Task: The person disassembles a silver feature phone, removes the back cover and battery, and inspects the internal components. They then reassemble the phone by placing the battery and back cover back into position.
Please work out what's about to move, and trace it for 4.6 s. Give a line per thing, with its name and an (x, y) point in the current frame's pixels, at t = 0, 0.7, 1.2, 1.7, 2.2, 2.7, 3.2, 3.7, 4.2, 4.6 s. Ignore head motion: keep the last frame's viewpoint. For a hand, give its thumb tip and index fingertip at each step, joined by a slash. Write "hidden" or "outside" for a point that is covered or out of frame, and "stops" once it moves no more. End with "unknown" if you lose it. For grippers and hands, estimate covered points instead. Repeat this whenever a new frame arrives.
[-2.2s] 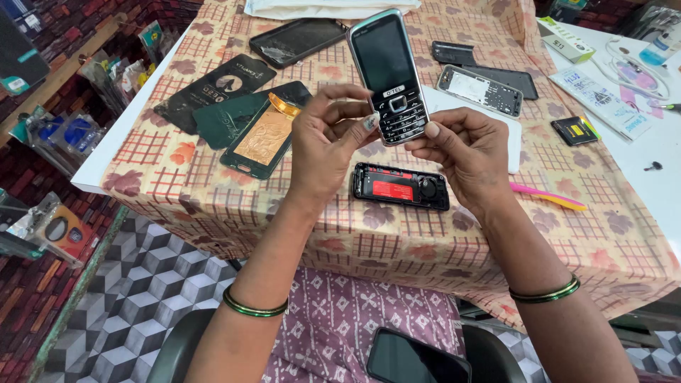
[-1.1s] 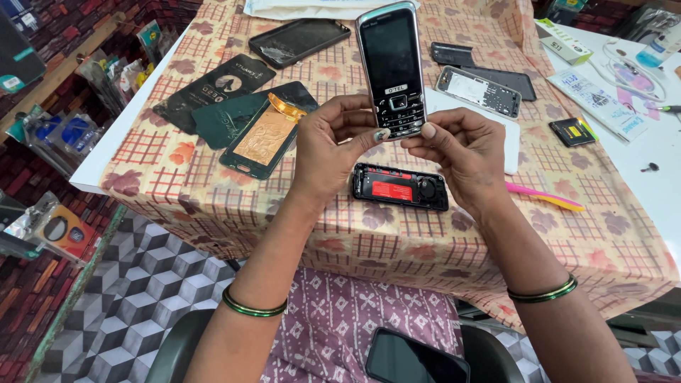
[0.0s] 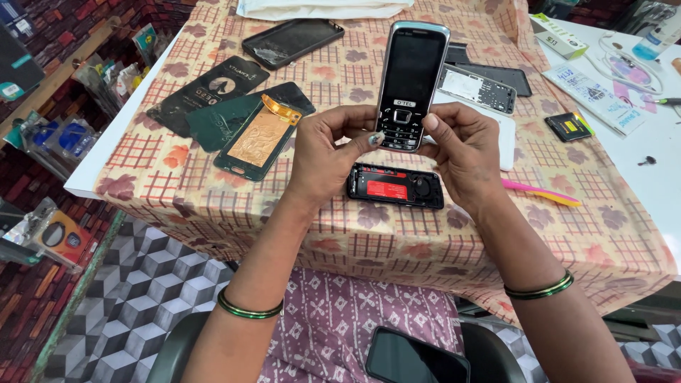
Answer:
silver feature phone front half with keypad and circuit board: (409, 88) (406, 81) (378, 103) (378, 104) (379, 101) (363, 105) (372, 107) (377, 107) (396, 120) (397, 121)
left hand: (382, 139)/(382, 116) (378, 132)/(378, 113) (358, 113)/(362, 109) (356, 111)/(362, 109) (356, 109)/(368, 109) (332, 96)/(355, 93) (339, 107)/(350, 99) (347, 108)/(351, 94) (362, 116)/(369, 102) (374, 123)/(372, 109)
right hand: (430, 118)/(424, 115) (411, 143)/(413, 119) (400, 155)/(401, 135) (398, 154)/(401, 113) (401, 149)/(406, 107) (406, 130)/(401, 120) (400, 133)/(390, 118) (448, 118)/(445, 74) (416, 125)/(423, 105) (418, 126)/(427, 109)

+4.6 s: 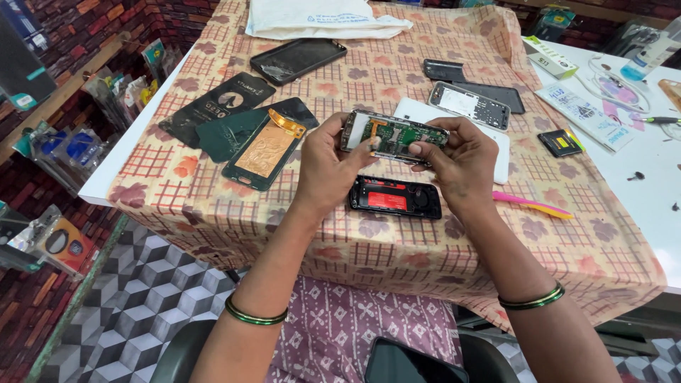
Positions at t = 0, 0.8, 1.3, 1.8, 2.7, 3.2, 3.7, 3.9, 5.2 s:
left hand: (375, 141)/(372, 127) (361, 134)/(360, 127) (365, 137)/(365, 131) (373, 138)/(368, 128) (384, 149)/(357, 142) (378, 143)/(353, 146) (378, 148)/(375, 136) (402, 175)/(366, 96) (354, 117)/(352, 129)
right hand: (416, 144)/(424, 128) (423, 138)/(426, 116) (417, 142)/(421, 118) (422, 140)/(429, 124) (419, 147)/(425, 134) (416, 146)/(410, 136) (434, 135)/(438, 120) (439, 128)/(455, 103) (448, 124)/(444, 120)

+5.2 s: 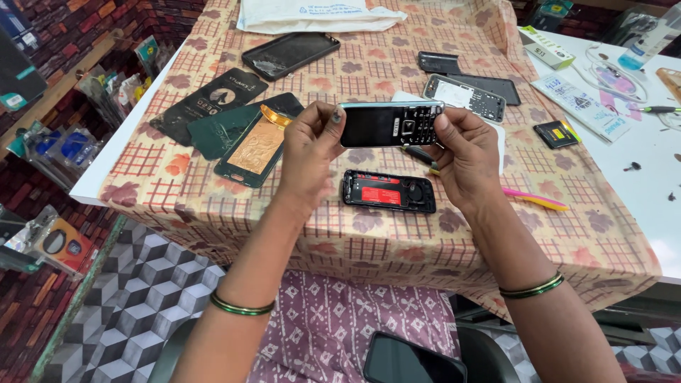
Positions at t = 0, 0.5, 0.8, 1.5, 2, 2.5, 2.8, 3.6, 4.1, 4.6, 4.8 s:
silver feature phone front half with keypad and circuit board: (390, 124) (405, 145) (396, 143) (397, 147) (392, 140) (373, 146) (375, 148) (378, 152) (381, 147) stops
left hand: (344, 110)/(342, 123) (367, 133)/(369, 126) (355, 138)/(358, 129) (347, 126)/(361, 143) (358, 145)/(351, 121) (343, 149)/(341, 126) (343, 150)/(340, 129) (343, 152)/(348, 141) (358, 214)/(372, 170) (365, 212)/(367, 158) (368, 210)/(372, 158)
right hand: (440, 115)/(435, 111) (447, 148)/(448, 111) (436, 154)/(435, 129) (438, 159)/(436, 153) (426, 145)/(425, 142) (427, 145)/(426, 132) (434, 147)/(430, 140) (425, 171)/(408, 162) (411, 215)/(408, 192) (415, 173)/(412, 160) (410, 182)/(405, 161)

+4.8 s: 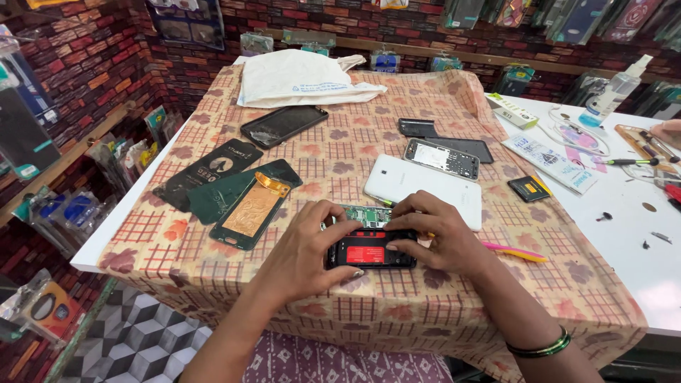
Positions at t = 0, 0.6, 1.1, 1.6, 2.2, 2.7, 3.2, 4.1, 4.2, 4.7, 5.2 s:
black phone back housing with red label: (371, 251) (375, 274) stops
left hand: (355, 276)/(357, 226) (345, 277)/(357, 251) (350, 304)/(356, 248) (346, 298)/(357, 246) (355, 277)/(351, 238) (311, 238)/(317, 202) (318, 240)/(321, 197) (321, 244)/(331, 211) (320, 244)/(332, 212) (322, 235)/(332, 212) (333, 241)/(344, 201)
right hand: (394, 247)/(388, 228) (414, 206)/(409, 199) (402, 224)/(397, 216) (408, 220)/(396, 212) (394, 245)/(394, 232) (391, 243)/(386, 219) (389, 243)/(382, 219) (389, 244)/(383, 222) (389, 244)/(383, 222) (388, 245)/(381, 221) (392, 239)/(382, 221)

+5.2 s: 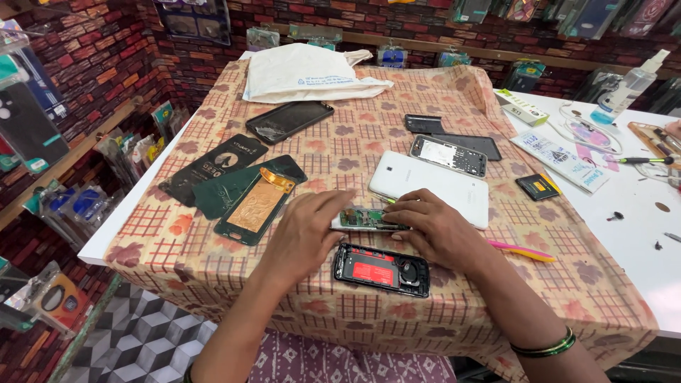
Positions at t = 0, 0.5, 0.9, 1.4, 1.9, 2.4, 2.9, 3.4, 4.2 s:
left hand: (338, 236)/(350, 196) (336, 226)/(353, 220) (336, 228)/(353, 219) (341, 226)/(354, 218) (338, 227)/(354, 210) (336, 230)/(346, 207) (335, 230)/(347, 219) (332, 227)/(360, 218) (334, 223)/(350, 214)
right hand: (398, 235)/(387, 217) (395, 239)/(383, 218) (392, 241)/(369, 221) (394, 245)/(373, 213) (403, 234)/(387, 220) (406, 233)/(388, 221) (408, 235)/(387, 222) (409, 232)/(390, 219) (406, 226)/(393, 217)

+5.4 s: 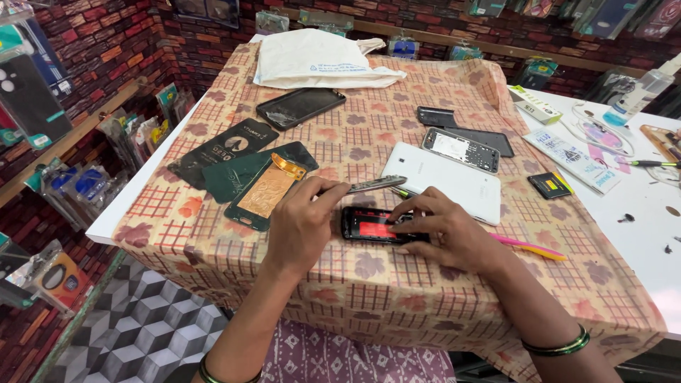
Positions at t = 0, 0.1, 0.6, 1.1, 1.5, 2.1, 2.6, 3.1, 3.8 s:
silver feature phone front half with keypad and circuit board: (367, 186) (372, 186) (383, 202) (393, 209) (386, 208) (388, 212) (388, 215) stops
left hand: (325, 202)/(344, 184) (324, 202)/(345, 184) (342, 219)/(364, 200) (349, 215)/(368, 199) (362, 192)/(368, 174) (353, 196)/(362, 191) (357, 203)/(360, 195) (359, 244)/(362, 198) (359, 247)/(360, 202)
right hand: (408, 253)/(393, 231) (407, 231)/(415, 215) (424, 219)/(414, 196) (426, 215)/(417, 203) (415, 214)/(410, 188) (419, 217)/(413, 196) (419, 220)/(413, 200) (419, 223)/(413, 203) (417, 224)/(409, 205)

